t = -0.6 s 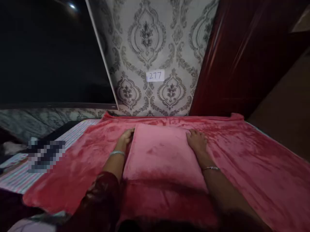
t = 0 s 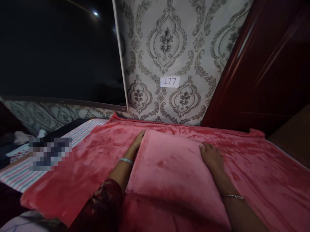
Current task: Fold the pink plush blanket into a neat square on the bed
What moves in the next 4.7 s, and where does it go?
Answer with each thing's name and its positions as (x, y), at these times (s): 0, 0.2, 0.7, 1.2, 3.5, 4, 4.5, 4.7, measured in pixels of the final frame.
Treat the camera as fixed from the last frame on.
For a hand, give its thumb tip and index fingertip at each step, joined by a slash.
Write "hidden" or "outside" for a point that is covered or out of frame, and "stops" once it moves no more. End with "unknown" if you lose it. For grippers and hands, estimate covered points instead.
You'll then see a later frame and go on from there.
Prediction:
folded pink plush blanket: (174, 169) (175, 170) (174, 170) (174, 170) (171, 164) (174, 166) (173, 161) (176, 165)

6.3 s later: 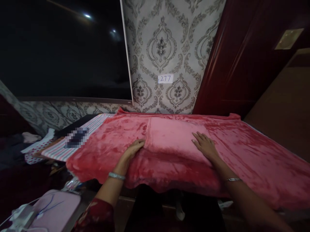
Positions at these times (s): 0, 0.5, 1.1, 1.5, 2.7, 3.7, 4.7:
left hand: (149, 144)/(150, 143) (146, 146)/(148, 145) (151, 140)/(150, 140) (149, 141)/(149, 139) (146, 134)/(142, 136) (164, 123)/(160, 120) (149, 139)/(142, 133)
right hand: (193, 140)/(192, 134) (193, 139)/(192, 134) (193, 140)/(191, 134) (193, 140)/(192, 134) (216, 144)/(216, 137) (184, 125)/(185, 123) (212, 147)/(215, 141)

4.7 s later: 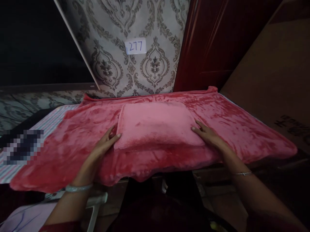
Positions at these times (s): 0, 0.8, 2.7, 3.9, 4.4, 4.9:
folded pink plush blanket: (156, 125) (156, 124) (153, 136) (159, 138) (157, 117) (153, 130)
left hand: (122, 133)/(116, 126) (118, 142)/(121, 133) (125, 109)/(122, 112) (113, 143)/(113, 139) (103, 112)/(100, 102) (110, 140)/(108, 138)
right hand: (190, 128)/(193, 120) (198, 140)/(192, 128) unknown

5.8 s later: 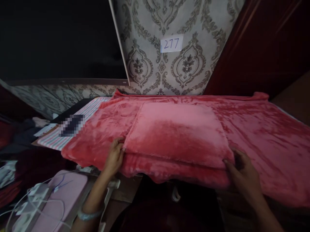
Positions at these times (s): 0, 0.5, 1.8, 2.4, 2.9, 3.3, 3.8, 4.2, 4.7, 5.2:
folded pink plush blanket: (177, 133) (173, 130) (169, 131) (169, 130) (176, 109) (179, 118) (178, 128) stops
left hand: (127, 147)/(129, 149) (129, 135)/(127, 127) (145, 107)/(141, 104) (146, 107)/(147, 108) (141, 84)/(137, 79) (133, 115)/(133, 108) (143, 141)/(144, 128) (136, 142)/(145, 130) (135, 144)/(143, 134) (174, 119)/(172, 107)
right hand: (226, 157)/(229, 148) (232, 142)/(232, 131) (207, 113)/(211, 110) (208, 112)/(212, 109) (241, 81)/(241, 71) (238, 141)/(234, 132) (219, 157)/(214, 139) (228, 157)/(210, 139) (230, 164)/(216, 147) (188, 110)/(189, 101)

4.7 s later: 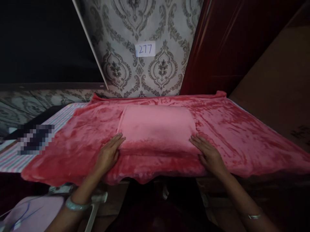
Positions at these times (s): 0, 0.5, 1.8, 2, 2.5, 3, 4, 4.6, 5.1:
left hand: (116, 151)/(125, 139) (153, 120)/(151, 110) (147, 114)/(142, 108) (146, 113)/(142, 107) (144, 114)/(141, 109) (163, 109)/(164, 109) (180, 114)/(179, 114) (181, 111)/(179, 112) (177, 109)/(177, 109)
right hand: (201, 154)/(189, 141) (165, 112)/(165, 103) (172, 112)/(175, 109) (177, 112)/(179, 109) (177, 113)/(180, 109) (187, 122)/(186, 121) (186, 112)/(185, 112) (183, 110)/(183, 108) (187, 107)/(185, 107)

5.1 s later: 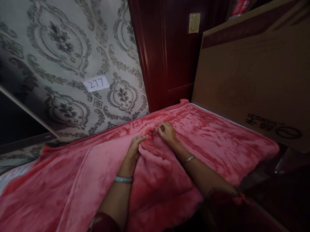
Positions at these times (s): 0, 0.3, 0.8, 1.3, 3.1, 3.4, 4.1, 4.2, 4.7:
left hand: (147, 138)/(148, 136) (148, 138)/(149, 137) (150, 136)/(153, 138) (160, 144)/(160, 135) (168, 153)/(169, 146) (164, 147)/(166, 141) (165, 145)/(163, 135) (164, 144)/(163, 134) (114, 164)/(110, 151)

